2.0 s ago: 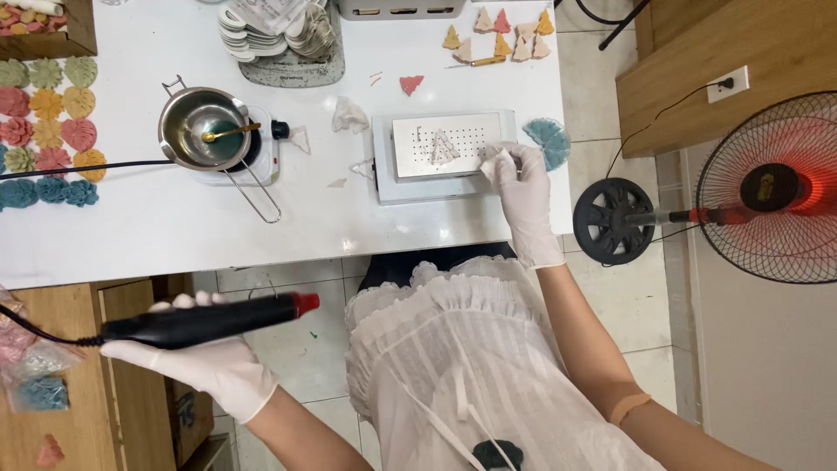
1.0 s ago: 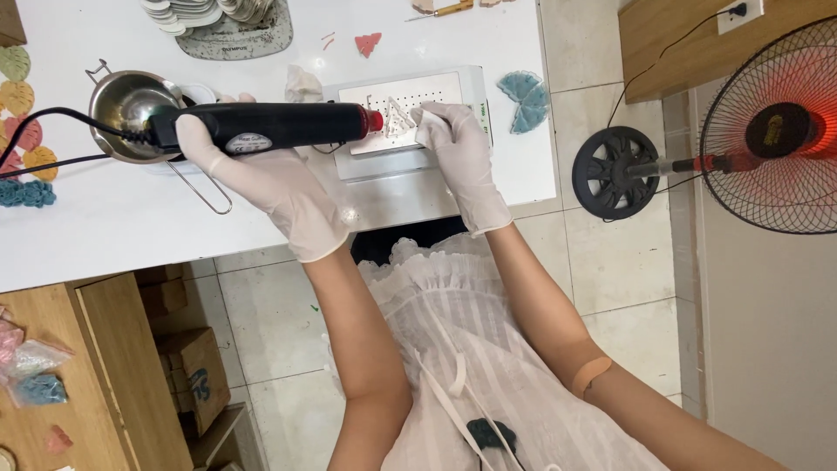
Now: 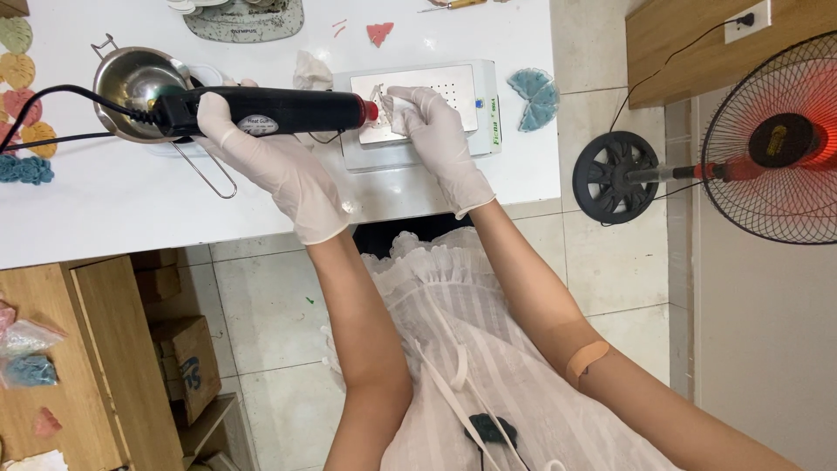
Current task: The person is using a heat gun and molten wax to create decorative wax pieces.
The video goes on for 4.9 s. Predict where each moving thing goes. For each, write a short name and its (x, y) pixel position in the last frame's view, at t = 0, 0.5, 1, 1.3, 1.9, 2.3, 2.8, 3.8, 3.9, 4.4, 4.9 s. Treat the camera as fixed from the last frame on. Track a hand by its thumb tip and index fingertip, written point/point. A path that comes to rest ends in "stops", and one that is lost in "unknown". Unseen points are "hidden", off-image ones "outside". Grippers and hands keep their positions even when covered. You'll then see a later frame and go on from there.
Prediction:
black heat gun with red nozzle: (268, 111) (264, 110) (270, 113) (269, 112) (264, 116) (259, 121) (257, 123) (259, 128) (257, 128) (256, 86) (264, 69)
left hand: (210, 105)/(209, 87) (211, 112)/(188, 95) (224, 107)/(204, 91) (225, 109)/(190, 96) (218, 113)/(192, 101) (214, 121)/(189, 102) (209, 123)/(190, 99) (208, 127)/(194, 109) (208, 128)/(195, 108) (198, 82)/(176, 96) (207, 56)/(184, 67)

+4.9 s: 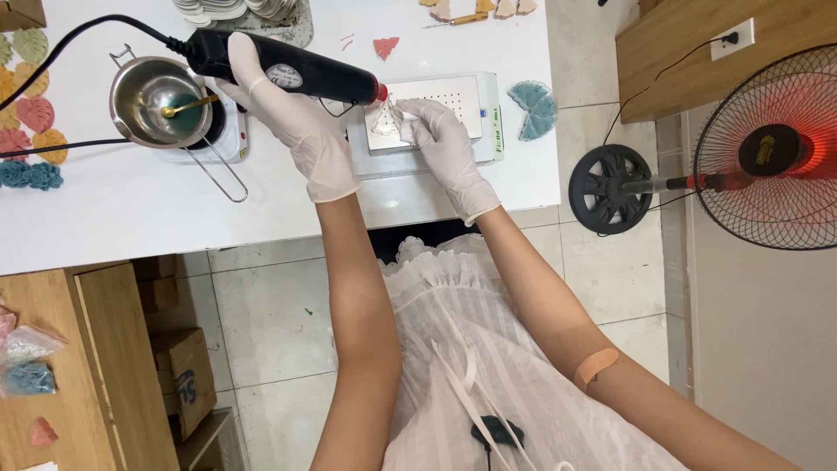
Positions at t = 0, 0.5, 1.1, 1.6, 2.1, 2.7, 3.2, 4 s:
black heat gun with red nozzle: (285, 69) (286, 69) (298, 73) (299, 78) (296, 69) stops
left hand: (236, 53)/(207, 67) (243, 54)/(211, 60) (259, 50)/(225, 59) (262, 54)/(224, 66) (253, 44)/(236, 35) (258, 44)/(227, 30) (265, 48)/(244, 38) (263, 47)/(232, 35)

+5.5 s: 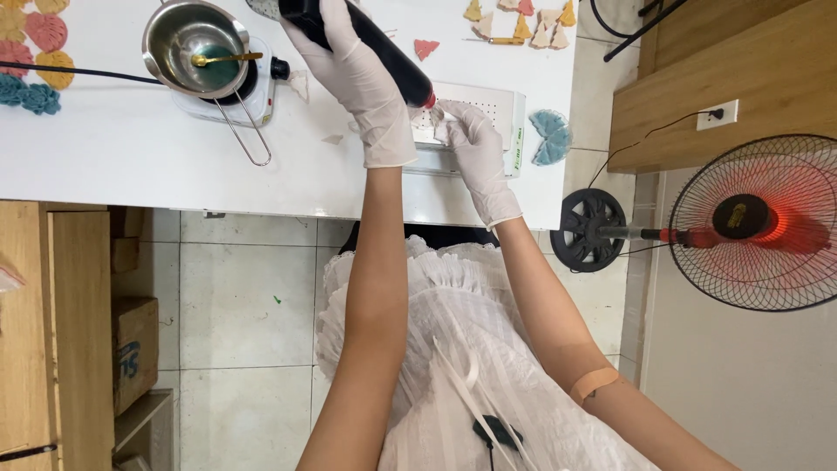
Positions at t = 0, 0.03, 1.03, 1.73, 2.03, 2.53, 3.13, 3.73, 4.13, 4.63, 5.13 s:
black heat gun with red nozzle: (364, 39) (361, 36) (141, 221) (183, 187) (171, 173) stops
crumpled white tissue: (442, 127) (442, 125) (512, 63) (469, 75) (470, 67) stops
steel melting pot with wire handle: (196, 50) (196, 50) (196, 50) (196, 50) (196, 50) (223, 59) (414, 95) (436, 106) (420, 100) (423, 95) (426, 92)
small gold spoon: (226, 58) (226, 58) (226, 58) (226, 58) (226, 58) (256, 73) (428, 100) (474, 100) (479, 113) (468, 119) (460, 121)
left hand: (332, 3)/outside outside (60, 201)/(84, 202) (126, 157)/(125, 186) (197, 127)/(205, 134) (239, 129)/(281, 150) (399, 196)/(401, 219) (413, 204)/(410, 222) (404, 197)/(400, 212) (405, 192)/(401, 201) (407, 186)/(404, 197)
right hand: (451, 127)/(442, 106) (452, 127)/(442, 106) (521, 50)/(516, 37) (472, 59)/(471, 60) (472, 23)/(472, 24) (399, 119)/(407, 65) (469, 131)/(464, 116) (502, 116)/(491, 97) (519, 121)/(498, 116) (508, 117)/(488, 116) (504, 117)/(485, 115)

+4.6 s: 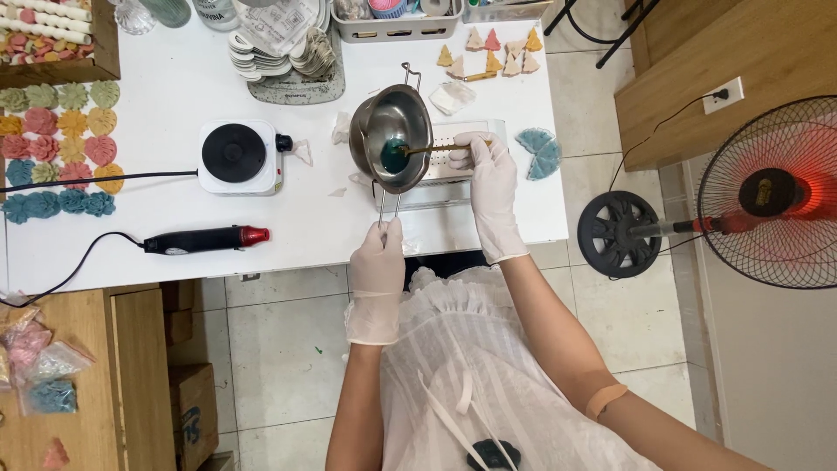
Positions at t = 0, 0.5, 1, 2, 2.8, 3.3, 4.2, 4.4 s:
steel melting pot with wire handle: (391, 137) (393, 134) (376, 132) (359, 139) (356, 138) (361, 139) (373, 140) (371, 141)
left hand: (394, 223)/(394, 231) (395, 218)/(396, 228) (385, 215)/(389, 223) (371, 218)/(378, 236) (369, 218)/(375, 234) (371, 220)/(377, 237) (381, 220)/(384, 233) (379, 222)/(382, 234)
right hand: (476, 139)/(459, 142) (478, 138)/(461, 140) (487, 126)/(469, 129) (490, 133)/(473, 137) (465, 152)/(453, 153) (461, 124)/(447, 130) (463, 131)/(449, 137) (475, 129)/(459, 135)

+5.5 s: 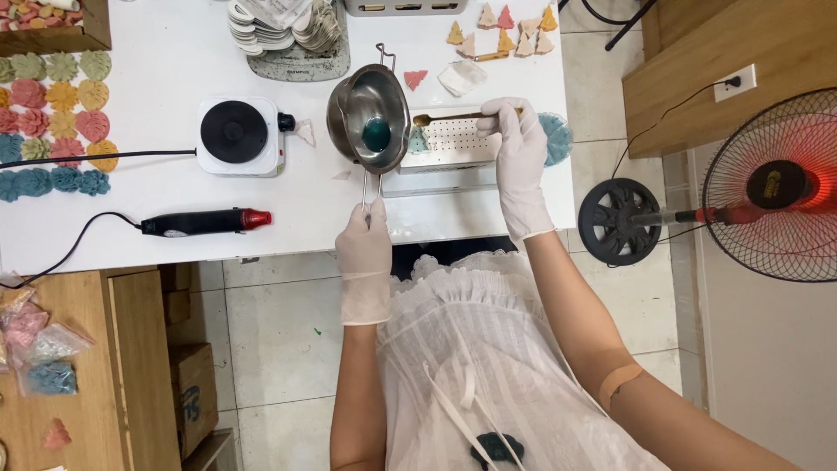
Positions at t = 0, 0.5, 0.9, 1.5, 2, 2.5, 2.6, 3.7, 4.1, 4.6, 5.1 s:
small gold spoon: (462, 116) (435, 118) (436, 124) (463, 127) (447, 140) (437, 111) (434, 113) (460, 128) (459, 131) (455, 124) (434, 119)
right hand: (504, 105)/(489, 110) (472, 103)/(457, 109) (473, 107)/(459, 112) (504, 115)/(490, 119) (474, 145)/(463, 145) (474, 101)/(459, 105) (472, 103)/(457, 106) (503, 114)/(489, 119) (494, 126)/(478, 130) (500, 115)/(483, 119) (472, 104)/(458, 110)

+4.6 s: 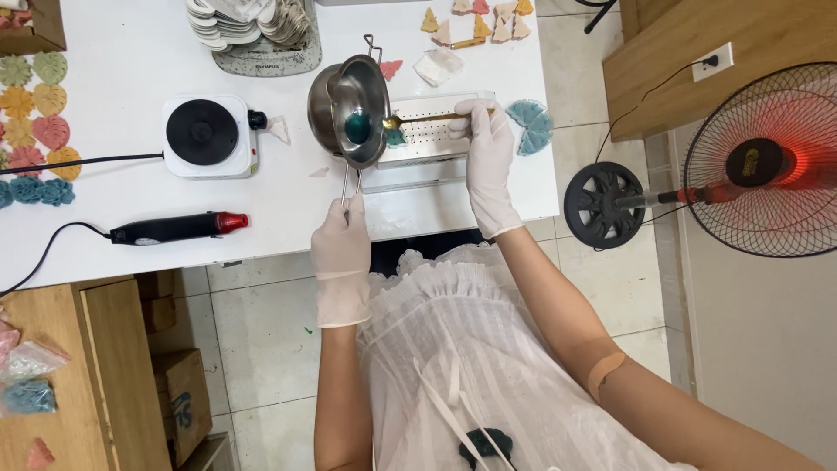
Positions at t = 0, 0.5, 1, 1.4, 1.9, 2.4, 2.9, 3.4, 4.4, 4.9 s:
small gold spoon: (433, 116) (411, 112) (416, 118) (436, 118) (425, 123) (418, 99) (409, 121) (425, 114) (432, 131) (413, 99)
right hand: (477, 105)/(461, 111) (449, 95)/(436, 102) (456, 100)/(443, 105) (478, 97)/(465, 106) (458, 120)/(448, 124) (455, 89)/(439, 94) (444, 104)/(433, 111) (466, 96)/(451, 103) (461, 127)/(452, 132) (453, 90)/(438, 95)

